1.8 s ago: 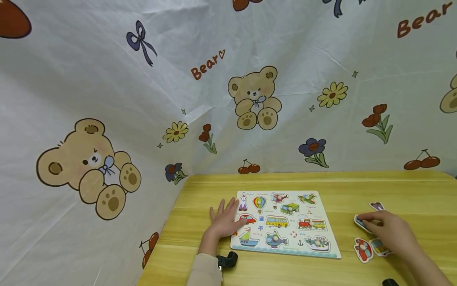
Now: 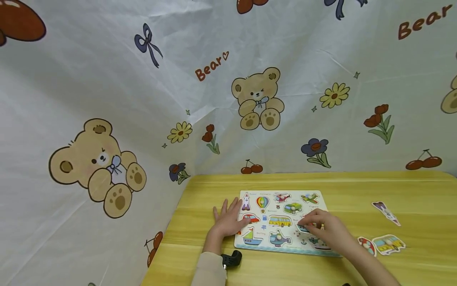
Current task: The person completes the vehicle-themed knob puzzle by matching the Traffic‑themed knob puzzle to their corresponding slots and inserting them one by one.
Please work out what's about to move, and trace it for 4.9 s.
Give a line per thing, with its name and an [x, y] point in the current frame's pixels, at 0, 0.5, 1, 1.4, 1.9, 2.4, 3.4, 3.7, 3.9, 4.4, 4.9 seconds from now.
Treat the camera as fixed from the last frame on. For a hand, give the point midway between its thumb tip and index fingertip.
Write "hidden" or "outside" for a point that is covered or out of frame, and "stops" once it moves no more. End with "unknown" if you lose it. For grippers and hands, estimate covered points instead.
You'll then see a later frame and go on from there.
sailboat puzzle piece: [306, 225] [278, 230] [260, 234] [251, 237] stops
right hand: [305, 228] [279, 232] [260, 238] [254, 240] [249, 241] [248, 241] [249, 238] [254, 232] [261, 228] [288, 229] [314, 228]

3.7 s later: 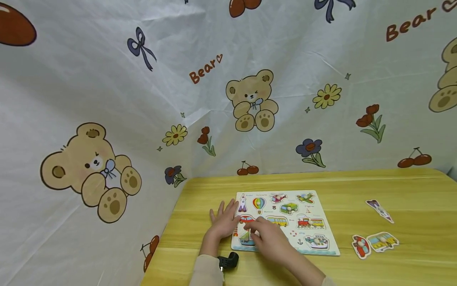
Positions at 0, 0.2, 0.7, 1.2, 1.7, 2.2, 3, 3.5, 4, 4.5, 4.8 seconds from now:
red car puzzle piece: [361, 246] [361, 246] [361, 246] [361, 246] [361, 246] [361, 246] [362, 247] [362, 245] [356, 238] [346, 230] [337, 226]
right hand: [250, 233] [257, 229] [284, 229] [309, 227] [341, 225] [355, 237] [356, 245] [357, 242] [355, 239] [347, 233] [337, 229]

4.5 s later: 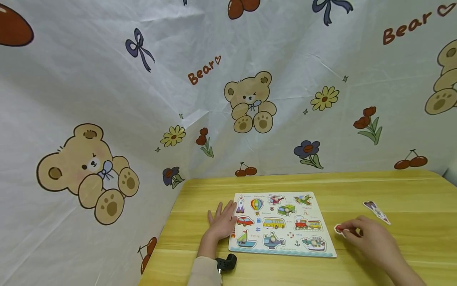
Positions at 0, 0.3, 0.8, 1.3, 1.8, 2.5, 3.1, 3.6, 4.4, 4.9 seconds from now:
red car puzzle piece: [343, 231] [334, 227] [311, 221] [286, 220] [266, 221] [245, 222] stops
right hand: [345, 234] [335, 230] [311, 224] [286, 222] [266, 223] [249, 224] [245, 223] [244, 223] [245, 225] [245, 220]

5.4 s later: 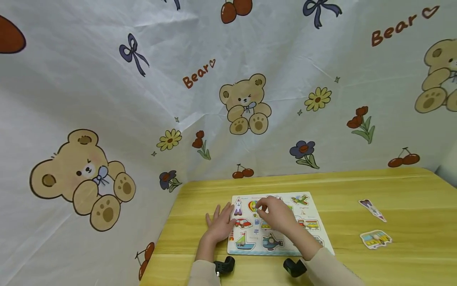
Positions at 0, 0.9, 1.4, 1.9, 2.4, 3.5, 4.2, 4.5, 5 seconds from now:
yellow bus puzzle piece: [376, 239] [376, 239] [376, 239] [375, 239] [375, 239] [356, 226] [323, 221] [313, 222] [289, 221]
right hand: [260, 212] [323, 211] [358, 221] [375, 235] [376, 238] [357, 224] [325, 222] [315, 223] [292, 222]

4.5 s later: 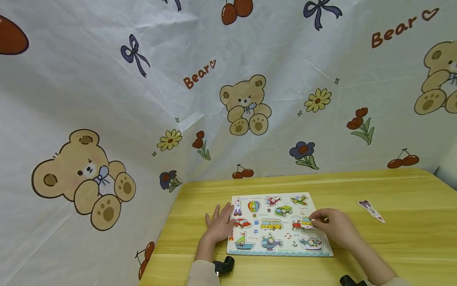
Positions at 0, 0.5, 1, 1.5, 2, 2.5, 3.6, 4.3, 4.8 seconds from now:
yellow bus puzzle piece: [311, 222] [288, 221] [272, 225] stops
right hand: [314, 223] [291, 222] [277, 225] [273, 225] [272, 225] [273, 226] [301, 222] [334, 220] [361, 207]

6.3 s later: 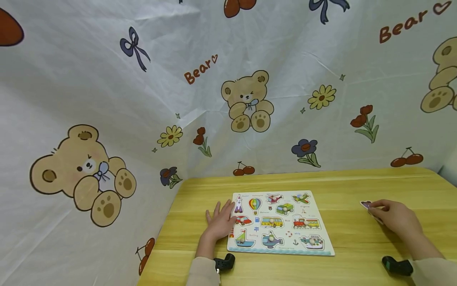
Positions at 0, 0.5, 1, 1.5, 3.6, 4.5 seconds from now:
rocket puzzle piece: [373, 210] [373, 210] [373, 209] [369, 207] [309, 198] [272, 206]
right hand: [375, 207] [376, 209] [376, 208] [374, 210] [312, 200] [273, 208]

